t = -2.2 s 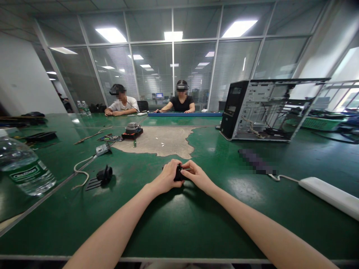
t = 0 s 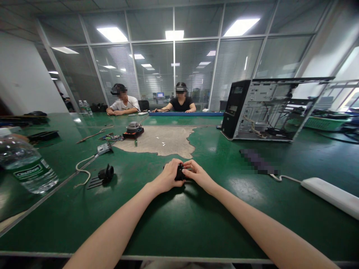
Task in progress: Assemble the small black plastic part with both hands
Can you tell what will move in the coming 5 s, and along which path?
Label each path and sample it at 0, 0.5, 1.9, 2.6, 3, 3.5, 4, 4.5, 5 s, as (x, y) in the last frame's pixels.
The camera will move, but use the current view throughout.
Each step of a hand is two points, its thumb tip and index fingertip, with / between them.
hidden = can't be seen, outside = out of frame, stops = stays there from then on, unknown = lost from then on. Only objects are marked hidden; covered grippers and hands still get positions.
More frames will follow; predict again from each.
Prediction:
right hand: (183, 170)/(183, 167) (183, 171)/(184, 168) (184, 177)/(184, 168) (185, 172)/(185, 168) (185, 178)/(185, 169) (184, 177)/(185, 168) (184, 173)/(184, 167) stops

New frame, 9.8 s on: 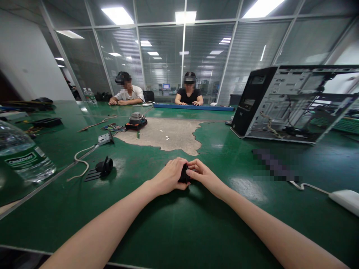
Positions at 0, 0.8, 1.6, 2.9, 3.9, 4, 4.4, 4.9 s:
right hand: (187, 171)/(188, 168) (189, 176)/(189, 168) (189, 173)/(189, 168) (188, 172)/(188, 167) (189, 174)/(191, 169) (189, 172)/(190, 168) (189, 177)/(191, 169) (189, 180)/(190, 169)

